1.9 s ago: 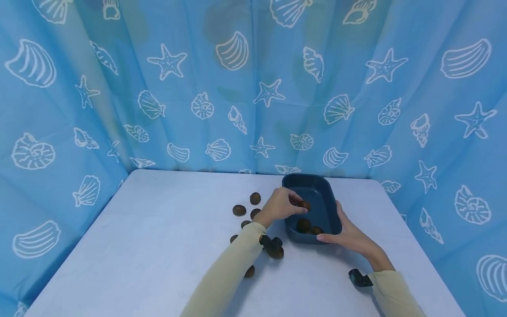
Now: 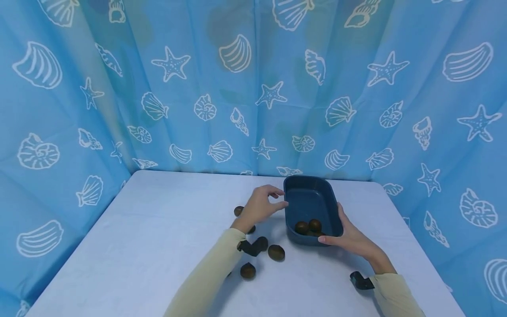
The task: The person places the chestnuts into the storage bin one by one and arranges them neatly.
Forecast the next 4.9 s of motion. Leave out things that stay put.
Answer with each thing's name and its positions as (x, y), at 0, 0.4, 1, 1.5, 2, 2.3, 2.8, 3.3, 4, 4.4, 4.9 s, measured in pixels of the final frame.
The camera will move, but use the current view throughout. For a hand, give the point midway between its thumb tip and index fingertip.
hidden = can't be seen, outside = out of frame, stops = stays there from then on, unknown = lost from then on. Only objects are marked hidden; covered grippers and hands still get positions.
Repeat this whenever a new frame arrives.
brown chestnut: (238, 211) (238, 211) (238, 211) (241, 212) (241, 212) (242, 208) (250, 201) (264, 195) (287, 195) (298, 197) (304, 204)
left hand: (289, 197) (249, 189) (242, 205) (245, 211) (246, 210) (247, 207) (255, 200) (268, 195) (290, 194) (301, 196) (306, 202)

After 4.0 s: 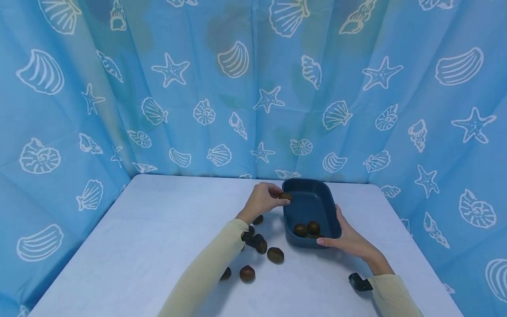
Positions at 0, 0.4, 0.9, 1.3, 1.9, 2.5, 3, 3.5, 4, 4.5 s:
brown chestnut: (285, 197) (296, 199) (302, 206) (302, 213) (305, 220) stops
left hand: (289, 196) (299, 198) (304, 204) (306, 212) (307, 217) (309, 219) (303, 203) (261, 199) (231, 223) (224, 249)

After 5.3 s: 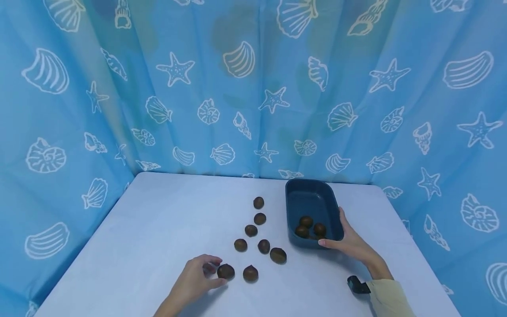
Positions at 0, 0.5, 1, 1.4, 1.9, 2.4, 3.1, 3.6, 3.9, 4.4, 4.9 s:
brown chestnut: (226, 272) (226, 271) (227, 271) (227, 261) (243, 234) (261, 210) (284, 195) (294, 198) (300, 203) (304, 212) (309, 222)
left hand: (230, 268) (229, 269) (231, 269) (233, 258) (247, 233) (263, 210) (286, 194) (297, 197) (301, 201) (306, 209) (312, 219)

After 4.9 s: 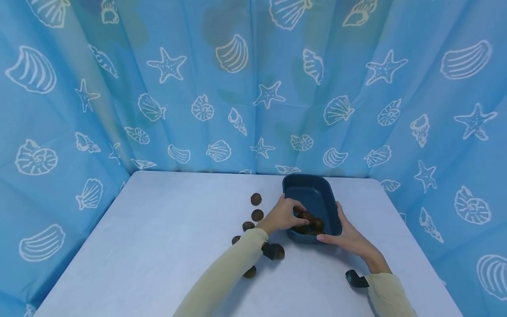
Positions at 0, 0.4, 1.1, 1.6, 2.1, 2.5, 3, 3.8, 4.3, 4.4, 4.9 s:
left hand: (309, 215) (311, 217) (312, 219) (298, 199) (254, 201) (240, 214) (237, 226) (242, 236) (244, 238) (245, 238) (248, 230)

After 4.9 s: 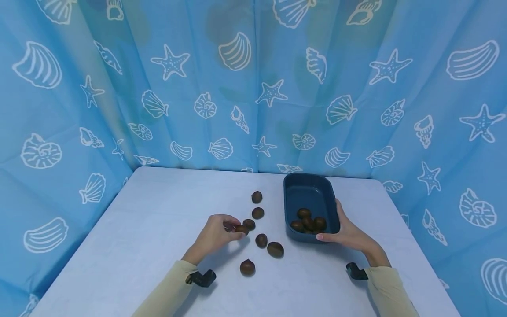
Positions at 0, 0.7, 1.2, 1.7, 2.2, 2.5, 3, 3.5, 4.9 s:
brown chestnut: (242, 230) (267, 204) (277, 191) (289, 185) (297, 191) (301, 195) (304, 202) (305, 205) (316, 193)
left hand: (248, 228) (271, 201) (281, 189) (291, 184) (301, 190) (304, 194) (307, 200) (308, 202) (276, 184)

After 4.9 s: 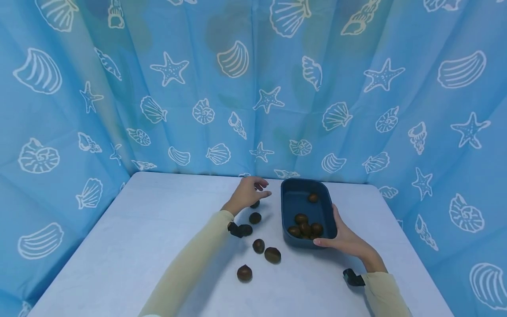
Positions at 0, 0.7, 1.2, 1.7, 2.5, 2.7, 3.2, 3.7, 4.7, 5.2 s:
brown chestnut: (254, 204) (254, 204) (254, 202) (255, 202) (267, 192) (270, 190) (284, 188) (294, 193) (296, 205) (295, 205)
left hand: (273, 188) (255, 195) (258, 200) (260, 200) (270, 192) (273, 189) (285, 187) (297, 192) (300, 206) (300, 206)

